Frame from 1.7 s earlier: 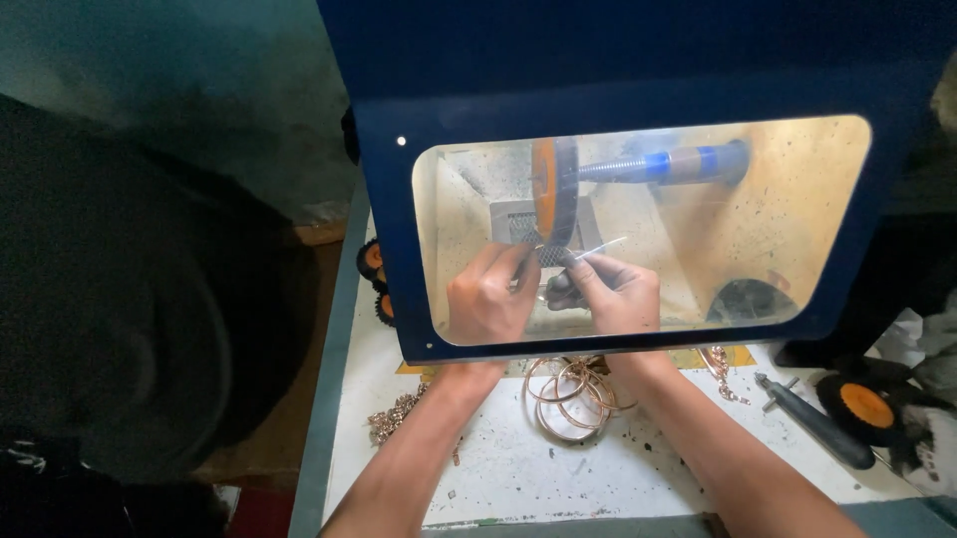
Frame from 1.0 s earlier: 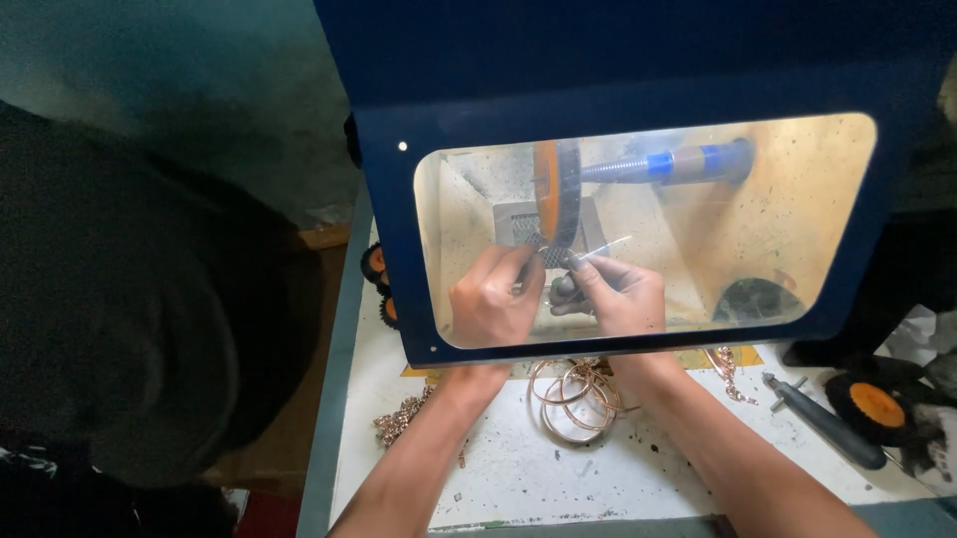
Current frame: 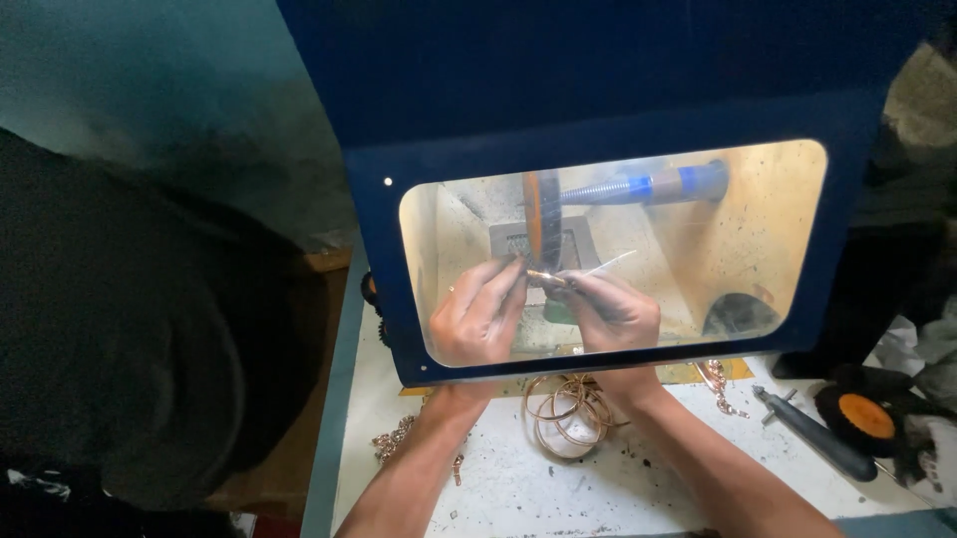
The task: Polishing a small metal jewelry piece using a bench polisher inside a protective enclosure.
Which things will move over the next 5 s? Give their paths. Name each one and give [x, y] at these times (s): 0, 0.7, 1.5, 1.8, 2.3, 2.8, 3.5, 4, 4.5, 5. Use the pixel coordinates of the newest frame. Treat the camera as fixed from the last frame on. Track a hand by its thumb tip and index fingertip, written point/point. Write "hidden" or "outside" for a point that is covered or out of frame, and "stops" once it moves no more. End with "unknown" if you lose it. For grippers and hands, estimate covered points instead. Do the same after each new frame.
right hand: [554, 286]/[547, 273] [558, 277]/[558, 267] [536, 286]/[542, 269] [546, 290]/[544, 276] [538, 276]/[545, 269] [548, 275]/[547, 271] [552, 273]/[553, 273] [545, 280]/[546, 272] [548, 304]/[549, 277] [552, 292]/[544, 276]

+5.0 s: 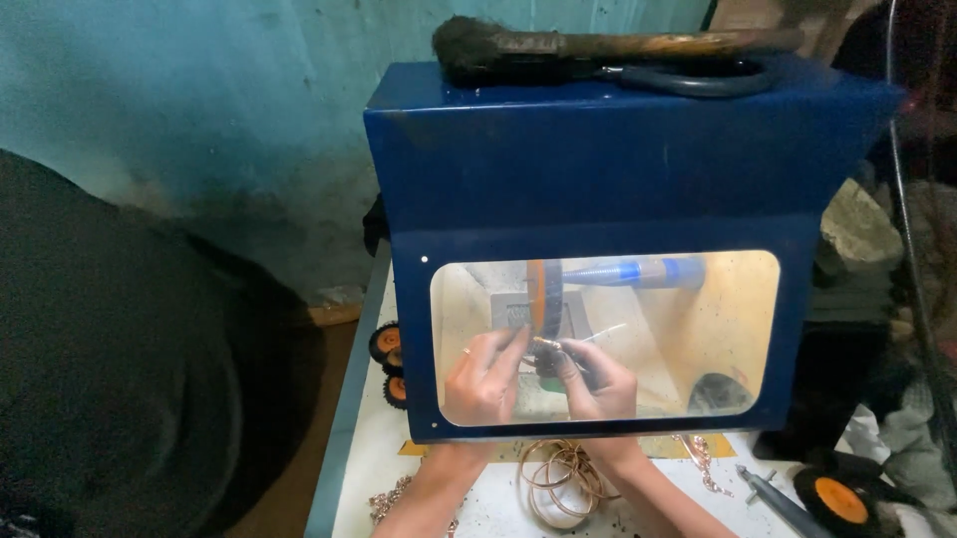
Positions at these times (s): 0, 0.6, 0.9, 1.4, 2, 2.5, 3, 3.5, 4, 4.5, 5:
left hand: [513, 347]/[528, 327] [534, 349]/[532, 335] [530, 347]/[528, 335] [526, 341]/[522, 328] [532, 353]/[531, 335] [528, 339]/[530, 331] [537, 342]/[535, 335] [535, 338]/[532, 333] [527, 332]/[523, 327] [537, 350]/[541, 339] [538, 359]/[530, 345]

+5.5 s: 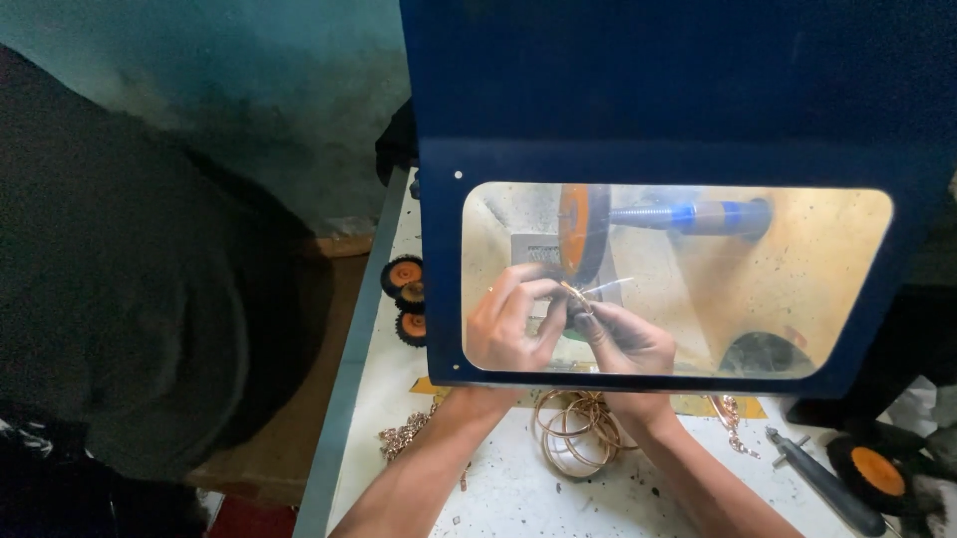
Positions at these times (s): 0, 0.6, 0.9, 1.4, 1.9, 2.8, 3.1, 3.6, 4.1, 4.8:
left hand: [570, 292]/[563, 291] [553, 287]/[564, 288] [557, 279]/[558, 275] [561, 279]/[555, 275] [564, 275]/[560, 262] [556, 288]/[561, 271] [557, 279]/[561, 277] [547, 271]/[551, 271] [544, 271]/[556, 268] [557, 292]/[567, 287]
right hand: [579, 309]/[569, 296] [577, 294]/[570, 286] [584, 292]/[572, 293] [586, 292]/[572, 296] [579, 292]/[569, 282] [562, 318]/[563, 308] [583, 304]/[576, 298] [585, 291]/[577, 293] [570, 309]/[566, 298] [581, 297]/[575, 291]

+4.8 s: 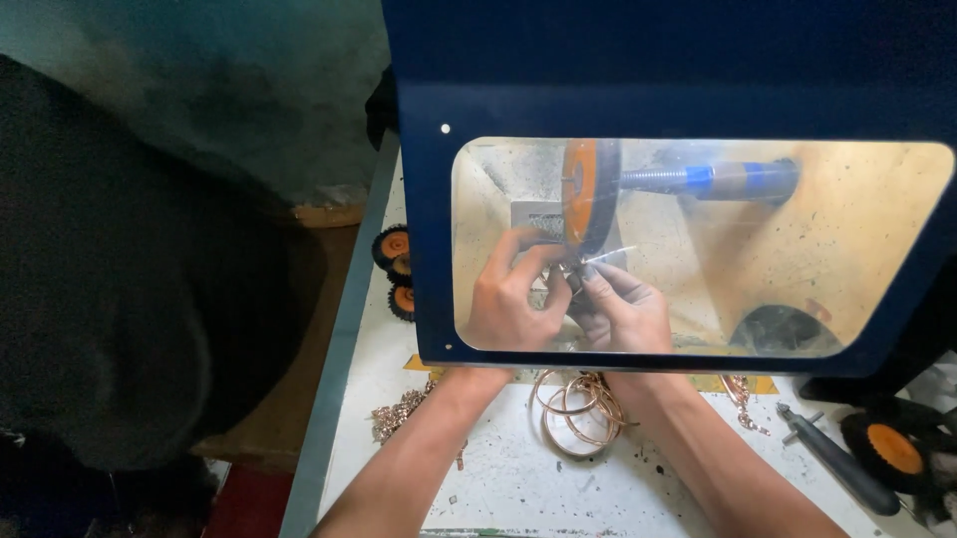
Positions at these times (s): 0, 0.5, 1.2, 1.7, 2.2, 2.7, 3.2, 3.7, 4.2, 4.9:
left hand: [557, 265]/[568, 259] [546, 252]/[555, 243] [553, 252]/[557, 252] [556, 262]/[565, 259] [557, 264]/[571, 262] [566, 276]/[579, 275] [555, 251]/[562, 256] [546, 256]/[553, 249] [542, 243]/[548, 234] [576, 259]/[573, 254]
right hand: [583, 270]/[577, 263] [581, 268]/[572, 265] [563, 287]/[564, 279] [571, 282]/[570, 276] [578, 286]/[581, 267] [579, 292]/[588, 273] [581, 285]/[581, 271] [572, 264]/[574, 257] [567, 260]/[568, 260] [565, 292]/[561, 269]

